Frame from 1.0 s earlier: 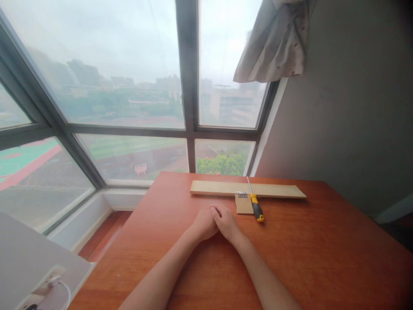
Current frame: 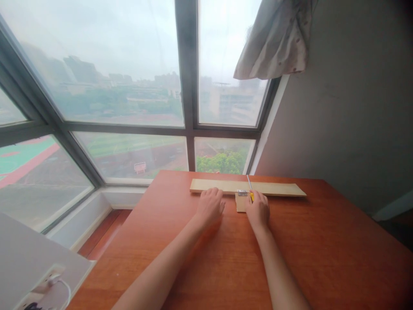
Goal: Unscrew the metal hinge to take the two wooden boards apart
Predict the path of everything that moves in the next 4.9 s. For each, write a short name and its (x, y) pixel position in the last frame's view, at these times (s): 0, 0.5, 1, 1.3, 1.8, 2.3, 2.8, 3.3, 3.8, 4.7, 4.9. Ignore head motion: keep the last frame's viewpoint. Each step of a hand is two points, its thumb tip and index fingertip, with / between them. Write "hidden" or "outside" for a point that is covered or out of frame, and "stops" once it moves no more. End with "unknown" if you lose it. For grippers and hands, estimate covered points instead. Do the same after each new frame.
yellow and black screwdriver: (252, 197) (254, 198) (252, 189) (249, 189) (246, 191) (246, 191) (244, 192) (242, 193) (233, 194) (237, 183) (235, 184)
hinged pair of wooden boards: (245, 189) (244, 189) (238, 193) (230, 200) (225, 207) stops
left hand: (224, 202)/(222, 197) (230, 195)/(229, 183) (224, 201)/(222, 187) (216, 208)/(214, 194) (209, 216)/(210, 199) (208, 217)/(209, 199) (207, 215)/(208, 198) (207, 207)/(208, 191) (215, 221)/(212, 220) (220, 220)/(219, 219) (223, 224)/(224, 219)
right hand: (249, 197)/(248, 191) (254, 202)/(254, 194) (253, 194)/(255, 187) (250, 195)/(251, 187) (247, 195)/(248, 188) (247, 195)/(248, 188) (246, 194)/(246, 189) (243, 194)/(244, 191) (235, 202)/(234, 191) (244, 180)/(244, 171) (244, 180)/(241, 177)

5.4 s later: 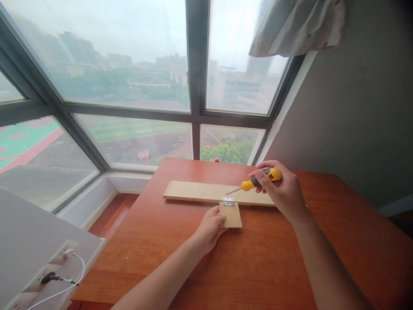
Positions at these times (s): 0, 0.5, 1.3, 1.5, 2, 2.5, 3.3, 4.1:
yellow and black screwdriver: (252, 183) (246, 188) (236, 184) (234, 184) (231, 185) stops
right hand: (255, 174)/(257, 170) (248, 176)/(250, 176) (231, 173)/(236, 172) (228, 173)/(233, 167) (228, 173)/(229, 169) stops

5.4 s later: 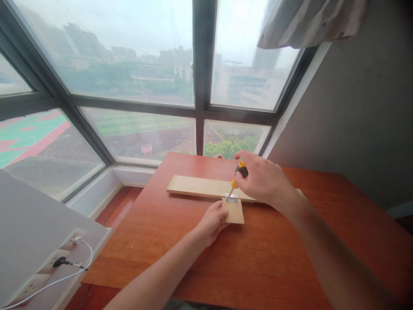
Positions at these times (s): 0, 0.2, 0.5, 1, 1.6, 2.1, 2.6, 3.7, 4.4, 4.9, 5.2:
right hand: (238, 170)/(236, 161) (239, 167)/(245, 163) (237, 168)/(244, 163) (233, 167)/(248, 167) (234, 172)/(238, 171) (239, 173)/(235, 163) (238, 174)/(237, 169) (239, 167)/(240, 165) (240, 177)/(230, 161) stops

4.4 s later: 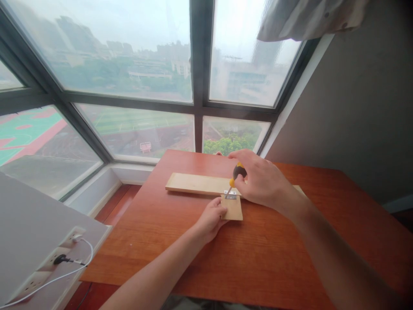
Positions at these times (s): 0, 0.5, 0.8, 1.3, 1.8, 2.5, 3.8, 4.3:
right hand: (239, 174)/(229, 158) (236, 173)/(231, 160) (237, 176)/(229, 160) (237, 175)/(229, 162) (232, 173)/(230, 161) (238, 176)/(229, 159) (237, 175)/(229, 160) (230, 167)/(236, 167)

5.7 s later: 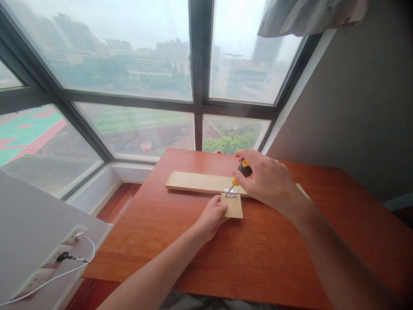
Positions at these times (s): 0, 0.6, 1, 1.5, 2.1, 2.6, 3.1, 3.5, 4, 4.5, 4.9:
yellow and black screwdriver: (237, 178) (241, 179) (244, 180) (247, 182) (248, 183) (251, 184) stops
right hand: (239, 169)/(236, 157) (244, 167)/(242, 161) (247, 168)/(248, 164) (252, 169)/(248, 166) (256, 171)/(248, 168) (259, 173)/(252, 173) (260, 173)/(254, 171) (260, 175)/(255, 168) (260, 175)/(256, 171) (260, 176)/(256, 165) (263, 182)/(255, 167)

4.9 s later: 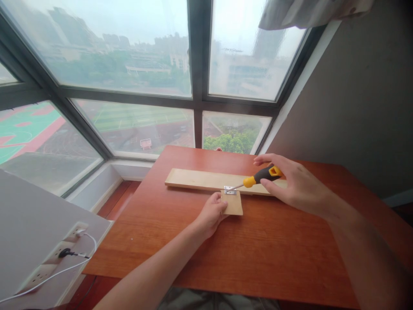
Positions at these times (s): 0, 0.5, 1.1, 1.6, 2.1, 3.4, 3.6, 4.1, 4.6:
yellow and black screwdriver: (252, 180) (255, 183) (253, 180) (251, 180) (252, 180) (247, 178) (248, 179) (245, 176) (243, 175)
right hand: (263, 179)/(255, 163) (260, 175)/(262, 169) (259, 170)/(257, 162) (260, 166)/(251, 165) (261, 166)/(253, 157) (259, 179)/(251, 168) (264, 180)/(254, 172) (251, 175)/(244, 163) (249, 171)/(243, 159)

